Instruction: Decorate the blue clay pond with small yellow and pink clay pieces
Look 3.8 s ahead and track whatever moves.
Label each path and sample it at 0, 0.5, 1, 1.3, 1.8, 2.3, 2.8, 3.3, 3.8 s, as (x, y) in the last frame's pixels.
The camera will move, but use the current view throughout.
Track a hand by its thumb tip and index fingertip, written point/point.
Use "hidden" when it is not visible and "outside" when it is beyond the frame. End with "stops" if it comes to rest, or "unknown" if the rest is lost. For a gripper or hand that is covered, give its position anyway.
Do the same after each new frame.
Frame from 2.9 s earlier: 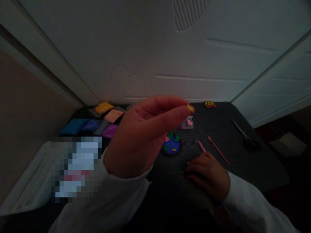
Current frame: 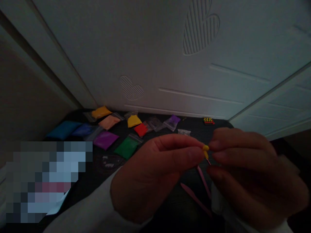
small yellow clay piece: (206, 155) (210, 157) (216, 161) (217, 161) (217, 162) (216, 160) (209, 160) (206, 158) (198, 150)
tiny yellow clay ball: (206, 148) (209, 152) hidden hidden hidden hidden (209, 158) (207, 158) hidden
left hand: (207, 150)/(206, 146) (205, 153)/(206, 145) (206, 162)/(216, 147) (203, 165)/(215, 150) (201, 167)/(214, 155) (208, 166)/(208, 138) (207, 161)/(206, 138) (203, 164)/(203, 141) (197, 150)/(193, 133)
right hand: (213, 171)/(221, 159) (213, 164)/(216, 158) unknown

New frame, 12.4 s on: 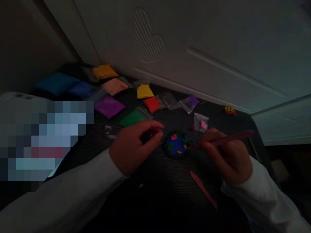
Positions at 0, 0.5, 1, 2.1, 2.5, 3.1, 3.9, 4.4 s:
small yellow clay piece: (186, 147) (182, 148) (179, 149) stops
pink tweezers: (222, 140) (205, 142) (200, 142) stops
left hand: (162, 135)/(163, 128) (164, 139)/(166, 131) (164, 139)/(166, 131) stops
right hand: (206, 150)/(201, 147) (195, 150)/(191, 148) (190, 151)/(188, 150) stops

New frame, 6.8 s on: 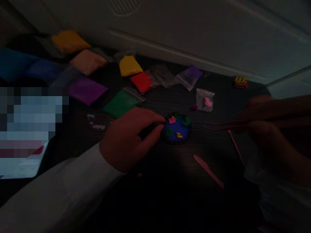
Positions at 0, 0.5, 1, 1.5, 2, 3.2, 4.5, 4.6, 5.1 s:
pink tweezers: hidden (231, 133) (212, 148) (266, 131) (267, 187) (254, 128) (214, 133) stops
left hand: (160, 131)/(165, 121) (157, 135)/(165, 122) (157, 135)/(166, 123) (163, 131)/(165, 118) (147, 179)/(148, 158) (160, 136)/(165, 128) (158, 137)/(165, 131) stops

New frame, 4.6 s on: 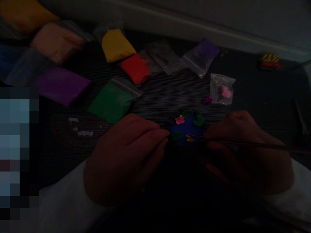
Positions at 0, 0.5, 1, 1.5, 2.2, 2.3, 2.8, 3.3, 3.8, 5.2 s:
small yellow clay piece: (188, 137) (188, 137) (189, 137) (189, 137) (191, 136) (194, 139) (187, 143) (188, 143) (198, 141) (195, 136)
pink tweezers: (250, 144) (250, 142) (249, 142) (249, 141) (250, 141) (250, 145) (242, 155) (240, 152) (246, 146) (245, 142)
right hand: (210, 148)/(207, 141) (209, 145)/(206, 141) (210, 144)/(207, 142) (209, 144)/(206, 141) (215, 145)/(210, 141) (220, 147)/(211, 145) (208, 156)/(204, 151) (209, 153)/(205, 150) (224, 152)/(214, 146) (222, 148)/(214, 141)

